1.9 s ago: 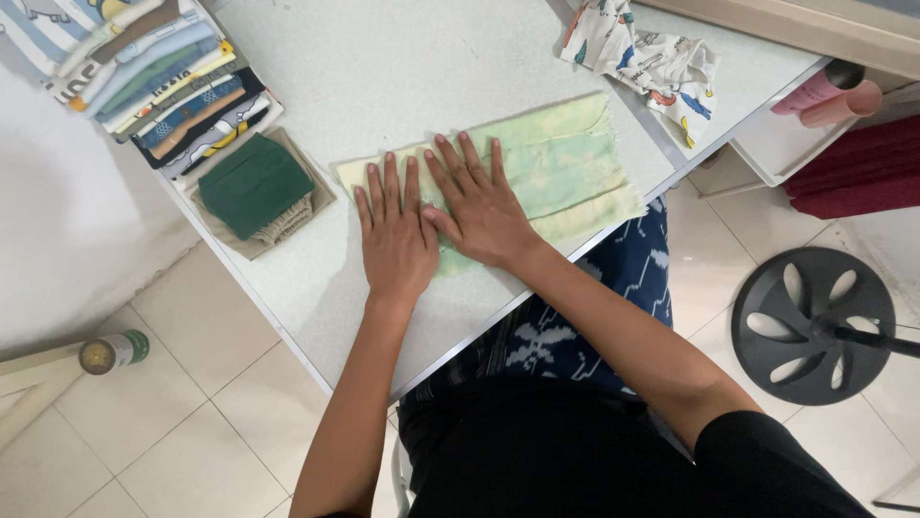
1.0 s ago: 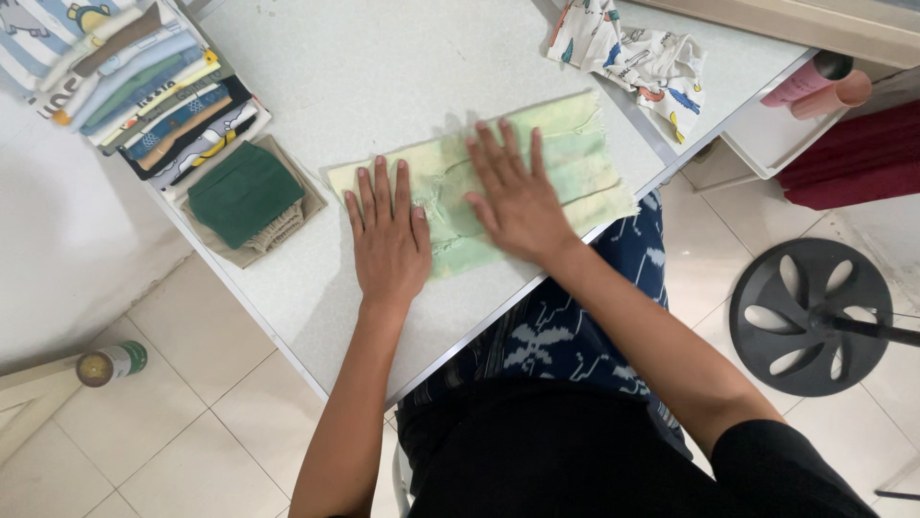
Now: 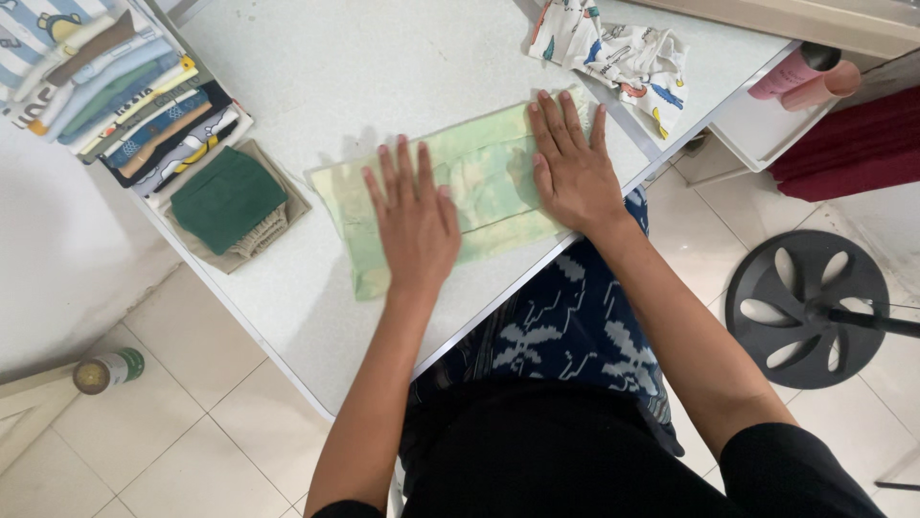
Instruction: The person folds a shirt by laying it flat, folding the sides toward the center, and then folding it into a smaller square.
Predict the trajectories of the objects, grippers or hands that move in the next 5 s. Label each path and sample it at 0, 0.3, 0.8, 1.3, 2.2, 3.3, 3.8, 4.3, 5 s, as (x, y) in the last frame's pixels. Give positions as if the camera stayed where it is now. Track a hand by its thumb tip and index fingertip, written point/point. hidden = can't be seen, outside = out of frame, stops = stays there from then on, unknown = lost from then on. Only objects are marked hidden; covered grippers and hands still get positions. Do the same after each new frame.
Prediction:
green and yellow tie-dye shirt: (464, 194) (464, 194) (464, 194) (464, 194) (464, 194) (447, 169) (439, 161) (442, 164) (479, 211)
left hand: (446, 187)/(419, 147) (524, 169)/(489, 128) (415, 195)/(380, 154) (397, 204)/(377, 159) (394, 205)/(376, 161) (374, 191)/(356, 162) (393, 181)/(390, 155) (483, 311)/(479, 265) (450, 286)/(452, 293)
right hand: (538, 158)/(537, 102) (541, 159)/(539, 104) (543, 158)/(538, 104) (406, 206)/(404, 150) (531, 165)/(541, 106) (547, 198)/(551, 137) (550, 241)/(536, 197) (563, 265)/(539, 221) (567, 258)/(556, 247)

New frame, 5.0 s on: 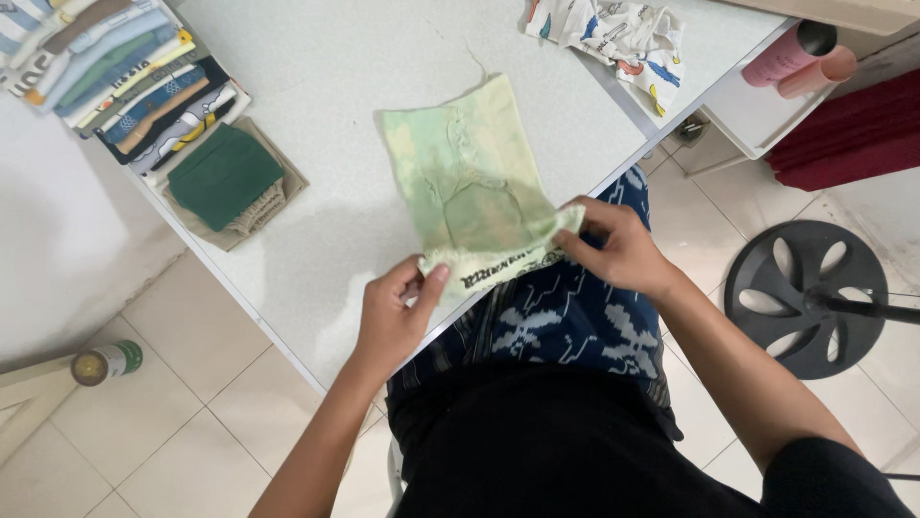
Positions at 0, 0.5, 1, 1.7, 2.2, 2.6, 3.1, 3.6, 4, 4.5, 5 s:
green and yellow tie-dye shirt: (474, 194) (468, 177) (471, 211) (465, 205) (464, 202) (463, 201) (463, 197) (461, 190) (459, 173) (465, 167) (461, 180)
left hand: (446, 271)/(448, 279) (406, 167)/(382, 143) (430, 235)/(432, 212) (410, 203)/(409, 176) (406, 199)/(403, 166) (400, 196)/(386, 175) (421, 282)/(431, 285) (389, 268)/(393, 255) (429, 257)/(435, 241) (464, 255)/(461, 236) (426, 277)/(433, 247)
right hand: (563, 242)/(552, 232) (518, 160)/(529, 121) (524, 211)/(517, 190) (510, 171)/(503, 152) (512, 162)/(503, 139) (508, 168)/(505, 137) (425, 225)/(396, 197) (414, 197)/(391, 159) (439, 160)/(419, 119) (467, 167)/(475, 120) (473, 173)/(472, 122)

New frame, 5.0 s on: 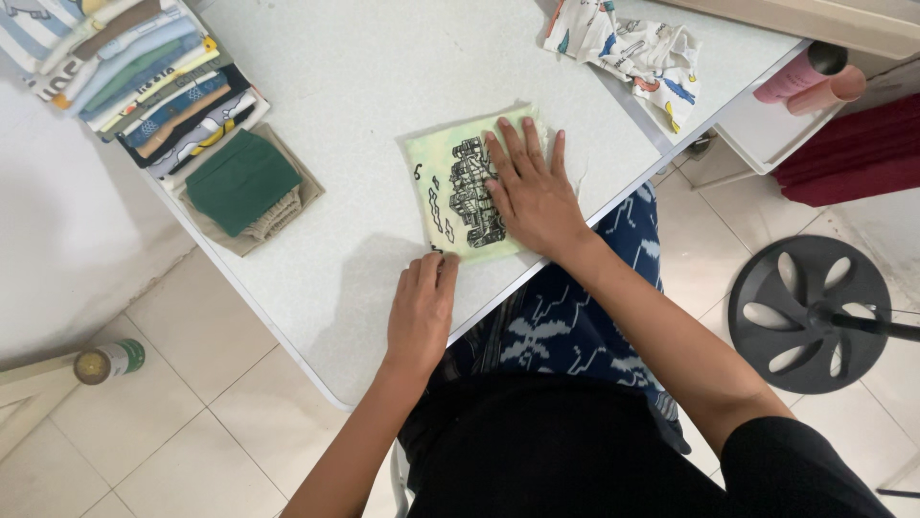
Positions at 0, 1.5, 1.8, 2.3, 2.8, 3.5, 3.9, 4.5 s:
left hand: (441, 285)/(449, 256) (482, 199)/(452, 152) (466, 197)/(455, 150) (518, 182)/(500, 138) (457, 195)/(442, 147) (454, 194)/(441, 145) (437, 209)/(427, 163) (481, 217)/(470, 171)
right hand: (490, 183)/(491, 131) (441, 203)/(441, 148) (492, 192)/(497, 138) (502, 193)/(504, 137) (488, 191)/(494, 136) (515, 202)/(516, 156) (518, 257)/(515, 217) (494, 208)/(491, 159)

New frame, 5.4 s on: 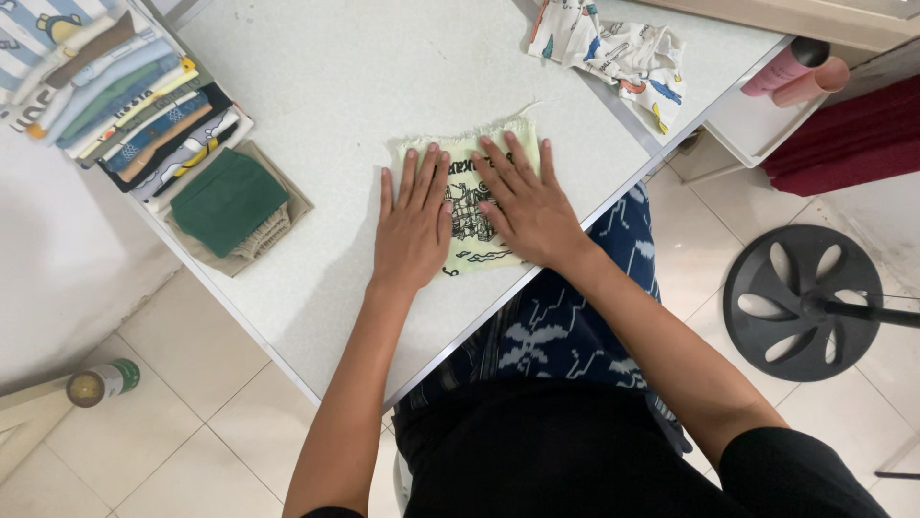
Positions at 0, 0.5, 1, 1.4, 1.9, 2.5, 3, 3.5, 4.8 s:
green and yellow tie-dye shirt: (473, 199) (472, 203) (480, 191) (483, 184) (476, 192) (465, 247) (463, 195) (457, 197) (458, 205)
left hand: (447, 202)/(442, 153) (408, 215)/(414, 185) (423, 273)/(439, 255) (445, 257)/(447, 246) (431, 251)/(444, 233) (411, 207)/(411, 194) (412, 144)/(407, 114) (461, 253)/(464, 237) (459, 203)/(459, 191)
right hand: (482, 203)/(477, 150) (512, 268)/(501, 236) (518, 205)/(511, 175) (467, 268)/(462, 235) (501, 256)/(489, 233) (532, 218)/(523, 203) (530, 151)/(529, 127) (515, 201)/(502, 179) (489, 264)/(473, 232)

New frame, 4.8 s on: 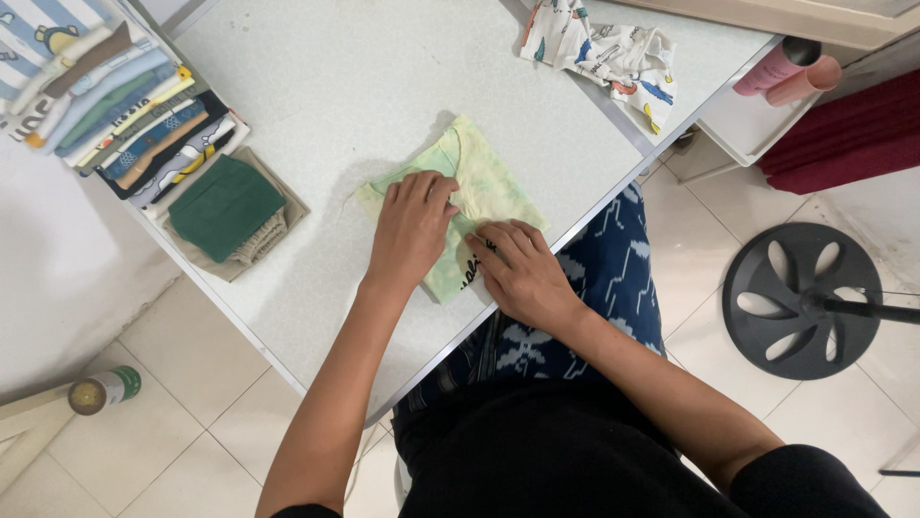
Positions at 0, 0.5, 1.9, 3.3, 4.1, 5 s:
left hand: (453, 208)/(453, 196) (441, 259)/(412, 218) (433, 261)/(414, 214) (428, 239)/(395, 198) (465, 211)/(433, 169) (416, 239)/(393, 191)
right hand: (485, 269)/(468, 237) (500, 240)/(489, 211) (485, 244)/(478, 193) (406, 246)/(400, 188) (449, 220)/(439, 164) (484, 297)/(467, 268)

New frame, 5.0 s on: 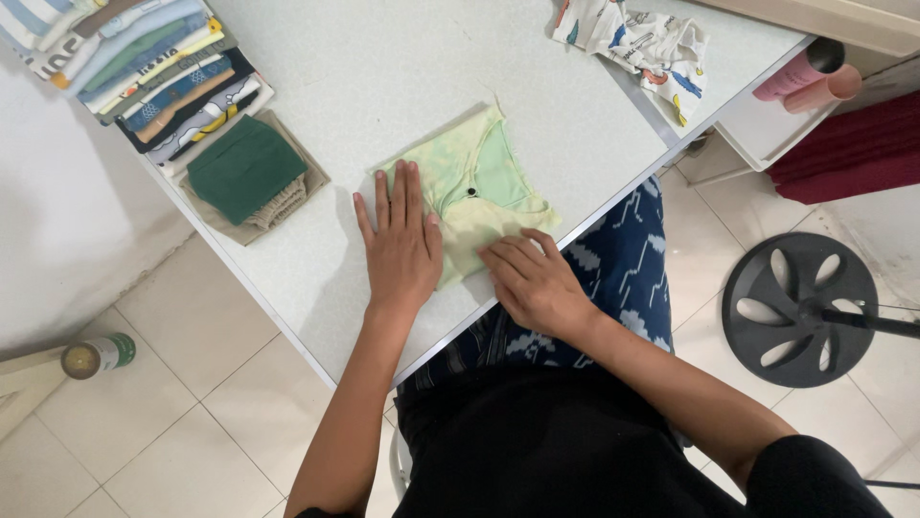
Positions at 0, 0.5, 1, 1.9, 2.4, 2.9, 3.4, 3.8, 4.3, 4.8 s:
green and yellow tie-dye shirt: (460, 194) (462, 186) (461, 185) (461, 185) (461, 185) (461, 185) (461, 185) (466, 185) (439, 156) (442, 154)
left hand: (430, 217)/(409, 166) (438, 234)/(433, 194) (434, 221)/(415, 172) (409, 195)/(386, 148) (448, 246)/(435, 197) (400, 210)/(389, 187) (402, 187)/(395, 190) (411, 196)/(402, 158) (382, 179)/(365, 134) (327, 157)/(321, 125)
right hand: (496, 278)/(481, 247) (511, 205)/(508, 164) (493, 215)/(493, 157) (500, 178)/(503, 120) (494, 235)/(491, 177) (529, 178)/(528, 148) (512, 154)/(521, 141) (520, 161)/(504, 129) (493, 135)/(474, 98) (424, 118)/(417, 86)

